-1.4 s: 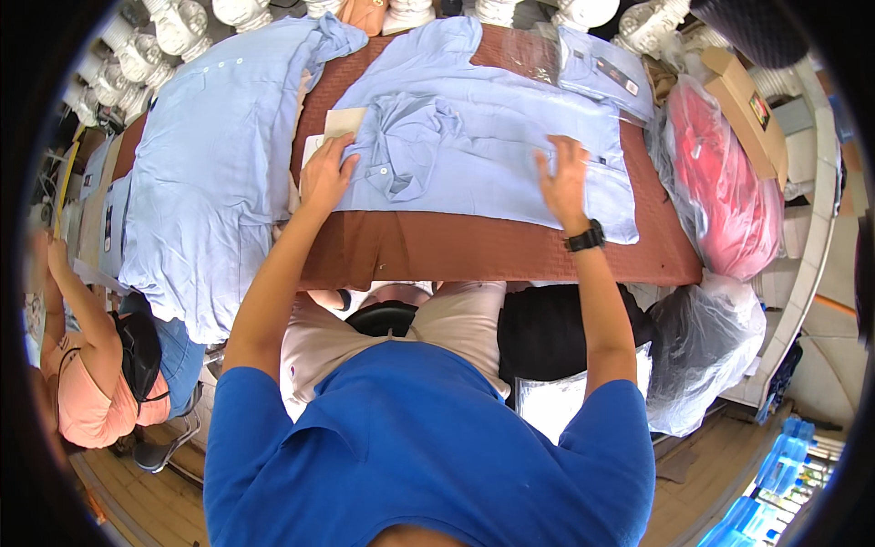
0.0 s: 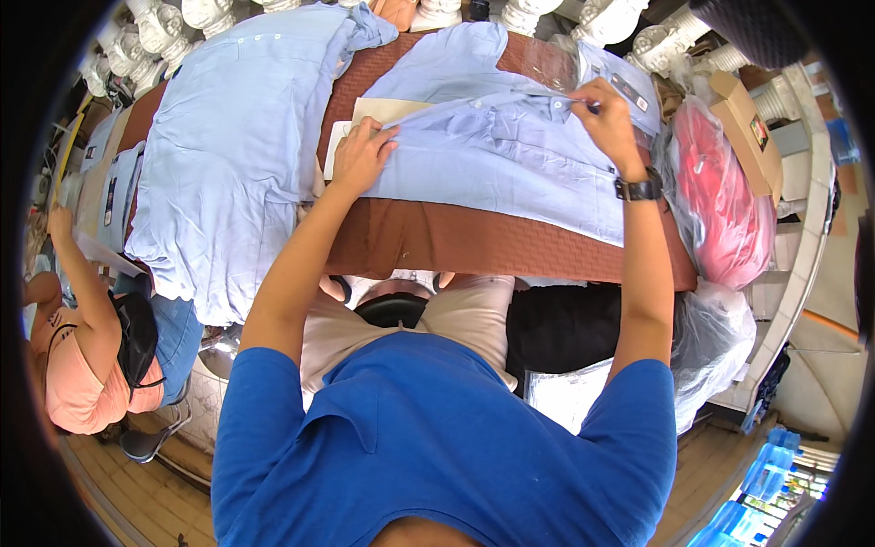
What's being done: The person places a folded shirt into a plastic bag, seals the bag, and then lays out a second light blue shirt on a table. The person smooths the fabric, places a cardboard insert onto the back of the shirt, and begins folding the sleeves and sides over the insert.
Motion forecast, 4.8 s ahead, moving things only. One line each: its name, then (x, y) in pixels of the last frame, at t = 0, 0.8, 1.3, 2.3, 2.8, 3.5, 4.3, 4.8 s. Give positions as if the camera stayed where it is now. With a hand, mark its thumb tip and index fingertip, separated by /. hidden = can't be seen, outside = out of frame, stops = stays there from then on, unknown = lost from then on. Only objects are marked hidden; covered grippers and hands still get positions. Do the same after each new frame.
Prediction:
light blue shirt: (489, 148) (506, 145) (497, 141) (482, 134) (489, 161) stops
empty clear plastic bag: (550, 64) (550, 64) (550, 64) (550, 64) (550, 64) (550, 64) (552, 101) (573, 73)
left hand: (397, 146)/(397, 132) (393, 146)/(397, 129) (408, 139)/(397, 132) (401, 134)/(403, 113) (392, 131)/(379, 107) (393, 131)/(386, 106) stops
right hand: (575, 106)/(569, 101) (538, 179)/(540, 175) (521, 104)/(525, 91) (479, 51)/(473, 44) (559, 135)/(562, 126) (600, 145)/(626, 152) (627, 120)/(623, 121) (648, 108)/(637, 106)

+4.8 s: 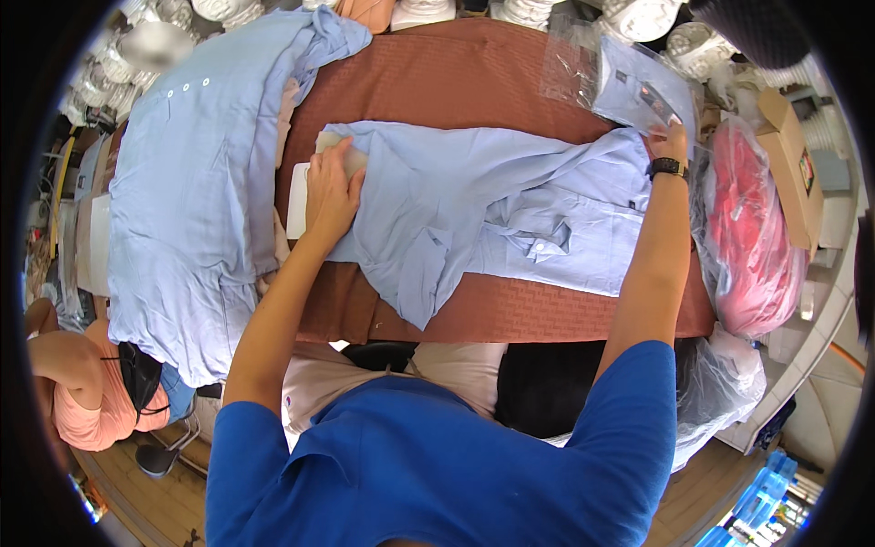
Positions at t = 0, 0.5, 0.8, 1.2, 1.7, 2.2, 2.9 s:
light blue shirt: (485, 202) (483, 200) (475, 204) (465, 210) (475, 196) (493, 204) (490, 200)
empty clear plastic bag: (591, 71) (572, 82) stops
left hand: (362, 170)/(353, 138) (364, 168)/(349, 147) (354, 163)/(350, 131) (342, 165)/(355, 143) (338, 164)/(351, 139) (329, 169)/(343, 142) (338, 147)/(334, 132)
right hand: (678, 118)/(665, 114) (576, 131)/(604, 122) (379, 261)/(377, 249) (348, 337)/(341, 326) (615, 161)/(612, 155) (651, 263)/(654, 248) (659, 186)/(666, 190)

